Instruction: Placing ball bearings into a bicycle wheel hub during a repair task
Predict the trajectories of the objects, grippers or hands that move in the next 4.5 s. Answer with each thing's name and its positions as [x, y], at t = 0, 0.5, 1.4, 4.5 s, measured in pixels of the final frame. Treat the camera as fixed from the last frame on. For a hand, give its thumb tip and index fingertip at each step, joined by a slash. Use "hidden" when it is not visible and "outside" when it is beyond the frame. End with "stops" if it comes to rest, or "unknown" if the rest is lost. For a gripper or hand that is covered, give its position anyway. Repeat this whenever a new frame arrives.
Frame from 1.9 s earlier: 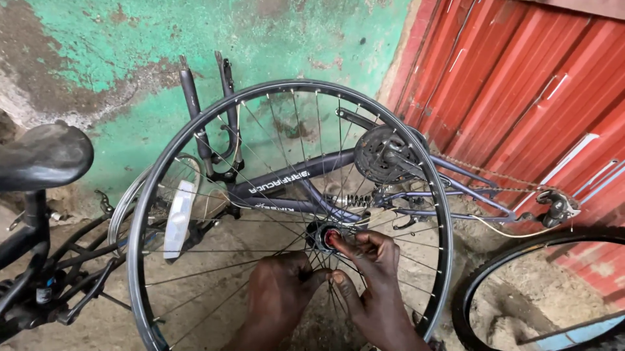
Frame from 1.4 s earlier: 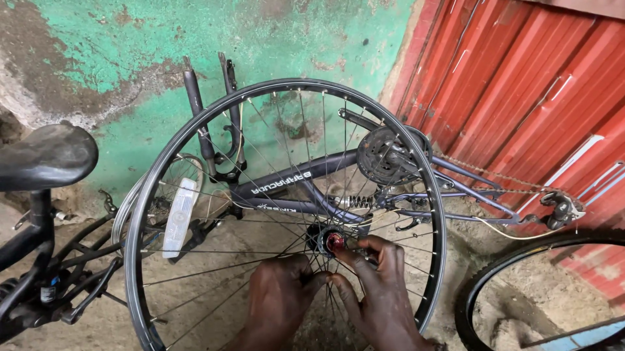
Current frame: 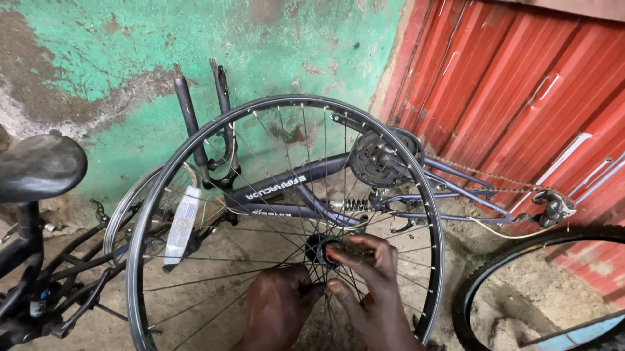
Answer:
black spoked bicycle wheel without tire: [322, 251] [317, 247] [335, 267] [356, 297]
left hand: [324, 286]/[304, 299] [321, 281]/[300, 294] [342, 283]/[334, 306] [336, 330]/[356, 314]
right hand: [331, 281]/[329, 249] [323, 288]/[328, 256] [379, 269]/[381, 277] outside

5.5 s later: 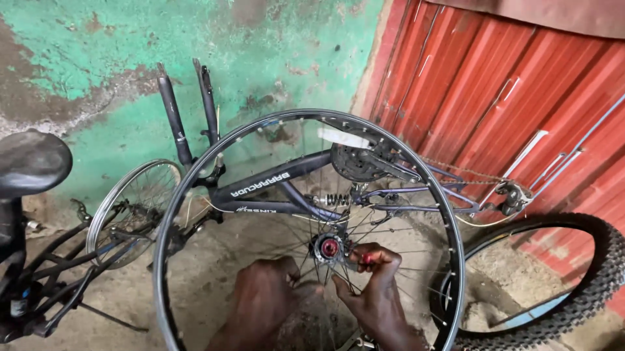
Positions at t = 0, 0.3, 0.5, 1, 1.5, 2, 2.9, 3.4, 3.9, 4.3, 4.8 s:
black spoked bicycle wheel without tire: [326, 249] [336, 234] [341, 237] [335, 235] [331, 232] [340, 241] [337, 243] [339, 257] [351, 288] [372, 319] [332, 318]
left hand: [324, 289]/[291, 280] [308, 263]/[301, 270] [332, 277]/[310, 289] [329, 267]/[305, 287] [309, 266]/[308, 273] [316, 270]/[313, 269] [316, 273]/[313, 279] [316, 289]/[295, 293] [288, 214]/[296, 244] [317, 221]/[326, 246] [292, 249]/[312, 273]
right hand: [336, 280]/[366, 261] [336, 263]/[371, 254] [338, 266]/[374, 259] [346, 268]/[373, 253] [343, 266]/[354, 245] [328, 266]/[354, 248] [325, 272]/[348, 263] [361, 260]/[387, 250] [397, 283]/[409, 285] [432, 318]/[438, 321] [374, 327]/[395, 321]

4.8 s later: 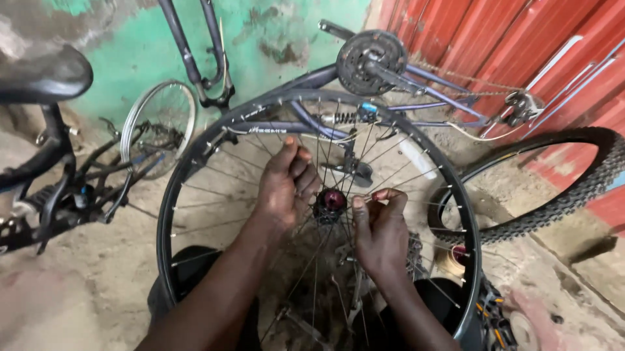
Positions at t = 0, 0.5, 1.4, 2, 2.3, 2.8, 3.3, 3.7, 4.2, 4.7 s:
left hand: [293, 138]/[310, 157] [293, 134]/[309, 151] [310, 122]/[320, 137] [311, 120]/[325, 135] [311, 129]/[321, 143] [306, 127]/[323, 144] [305, 126]/[322, 144] [298, 120]/[315, 127] [310, 125]/[324, 120] [313, 128]/[325, 118]
right hand: [359, 197]/[379, 196] [352, 205]/[367, 205] [360, 189]/[376, 186] [363, 198]/[382, 188] [355, 196]/[374, 188] [356, 192]/[380, 183] [346, 145]/[362, 132] [337, 153]/[341, 134] [347, 149]/[350, 137] [342, 154]/[356, 130]

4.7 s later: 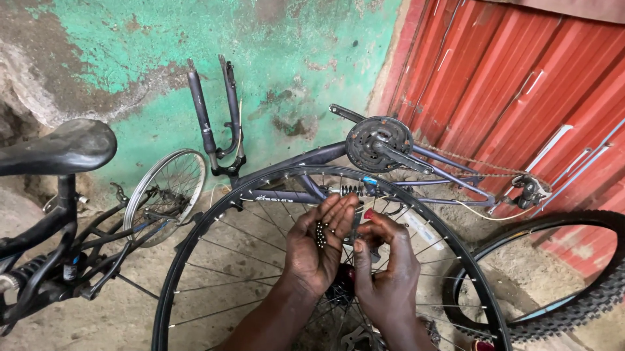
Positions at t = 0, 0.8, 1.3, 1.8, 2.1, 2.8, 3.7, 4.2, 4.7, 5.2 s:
left hand: [326, 209]/[338, 198] [327, 222]/[338, 198] [330, 219]/[335, 201] [291, 204]/[337, 199] [286, 205]/[337, 195] [286, 205]/[339, 196] [286, 204]/[340, 196] [290, 205]/[339, 199] stops
right hand: [360, 242]/[374, 217] [339, 248]/[346, 225] [338, 249]/[355, 218] [349, 246]/[339, 230] [349, 246]/[328, 235] [344, 245]/[329, 232] [332, 253]/[342, 240] [376, 255]/[366, 260] [382, 265]/[360, 271] [383, 264]/[366, 267]

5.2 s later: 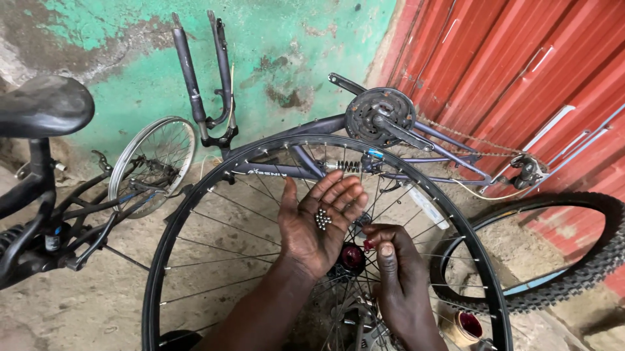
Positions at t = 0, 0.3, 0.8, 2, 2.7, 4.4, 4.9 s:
black spoked bicycle wheel without tire: [347, 260] [347, 260] [347, 260] [349, 263] [356, 265] [286, 124] [290, 184]
left hand: [288, 179]/[340, 174] [316, 181]/[329, 189] [331, 199]/[325, 222] [346, 289]/[308, 267] [351, 293]/[317, 272] [281, 151]/[293, 163] [278, 194]/[305, 208]
right hand: [386, 243]/[367, 245] [388, 247]/[370, 244] [383, 244]/[362, 243] [395, 246]/[369, 243] [420, 245]/[388, 237] unknown

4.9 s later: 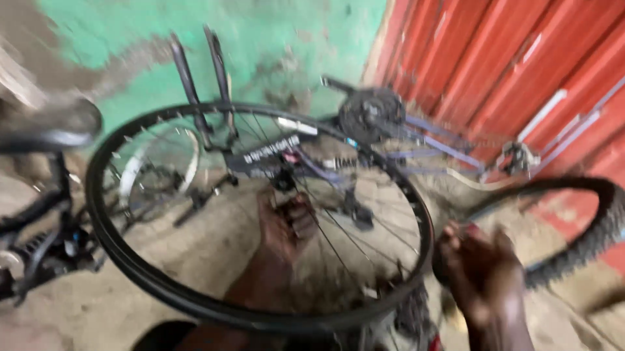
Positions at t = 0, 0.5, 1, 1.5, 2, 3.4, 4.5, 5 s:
black spoked bicycle wheel without tire: [281, 180] [287, 200] [294, 212] [312, 230] [317, 233] hidden [316, 227] hidden
left hand: [273, 191]/[298, 202] [272, 216]/[300, 231] [283, 225]/[306, 247] [295, 242]/[306, 255] [295, 238]/[311, 258] unknown
right hand: [494, 229]/[473, 234] [456, 226]/[444, 221] [360, 200]/[364, 189] [357, 207]/[365, 188] [358, 208]/[367, 191] [357, 205]/[352, 204] [340, 227]/[341, 216] [326, 241]/[329, 218]

